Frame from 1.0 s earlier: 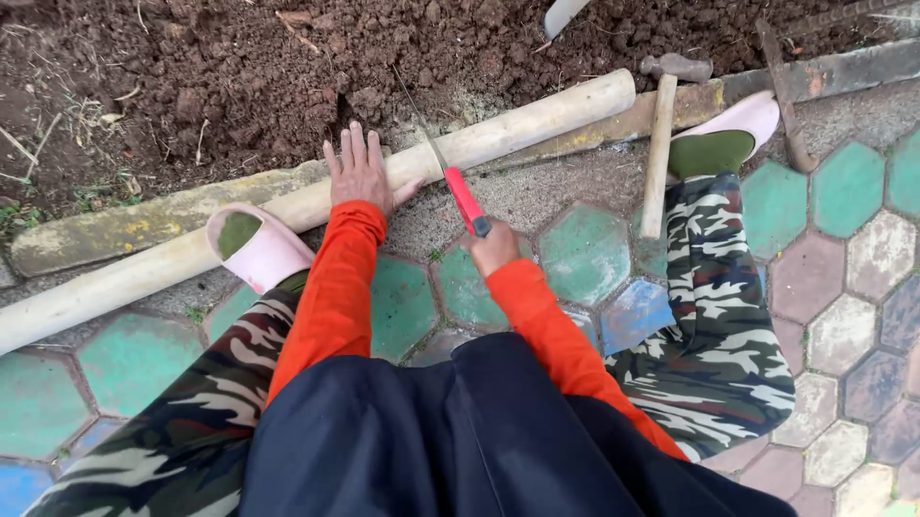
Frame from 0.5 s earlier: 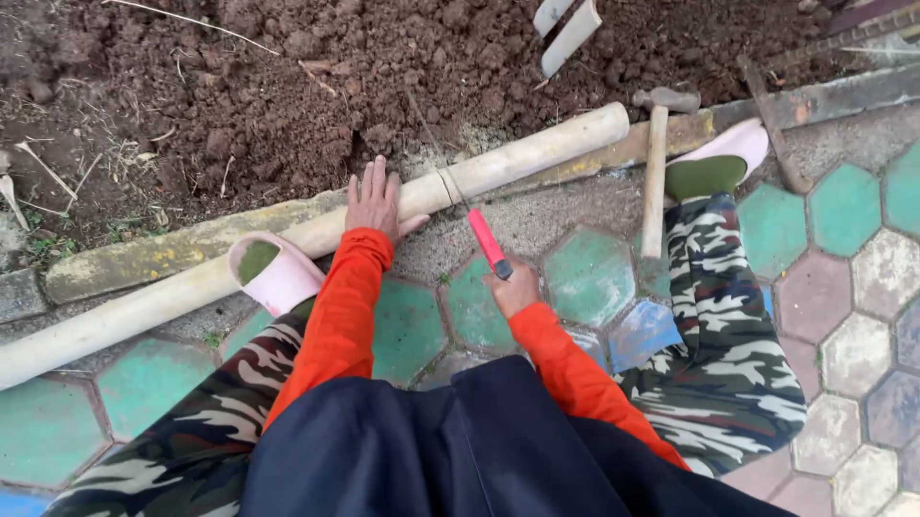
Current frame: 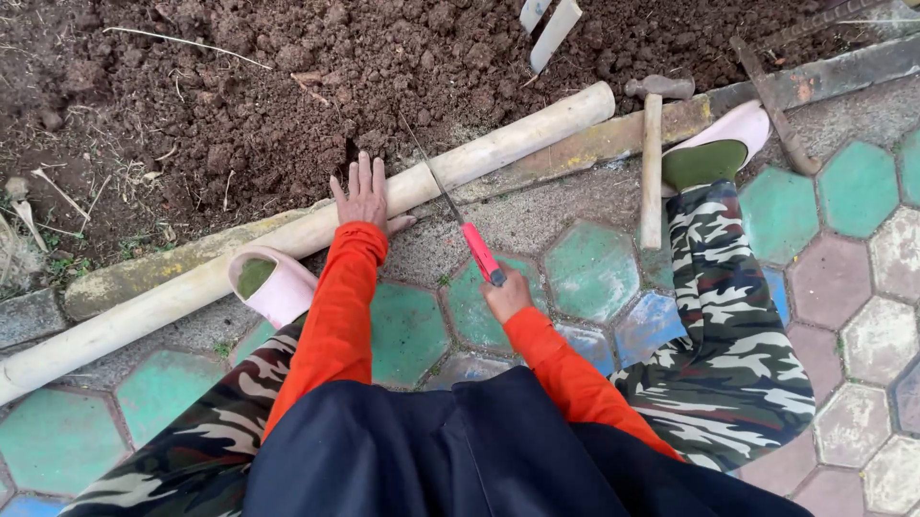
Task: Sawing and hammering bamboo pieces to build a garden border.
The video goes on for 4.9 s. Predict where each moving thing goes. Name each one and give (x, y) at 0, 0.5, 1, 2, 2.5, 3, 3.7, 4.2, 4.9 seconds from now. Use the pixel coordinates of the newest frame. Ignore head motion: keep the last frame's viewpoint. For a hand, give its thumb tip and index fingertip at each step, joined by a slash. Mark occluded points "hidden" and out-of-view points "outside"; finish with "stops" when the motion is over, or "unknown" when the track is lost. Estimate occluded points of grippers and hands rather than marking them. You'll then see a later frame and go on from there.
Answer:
hand saw with red handle: (469, 231) (467, 233) (476, 247) (472, 243) (473, 231) (470, 224) (445, 173) (445, 180) (474, 228)
left hand: (415, 227)/(378, 162) (415, 216)/(380, 179) (414, 219)/(383, 191) (409, 215)/(383, 191) (410, 210)/(383, 185) stops
right hand: (483, 285)/(491, 277) (487, 288)/(496, 281) (495, 307)/(508, 299) (494, 302)/(505, 290) (494, 296)/(506, 293) (487, 287)/(496, 276) (467, 236)/(476, 235) (472, 246)/(481, 249) (497, 293)/(505, 289)

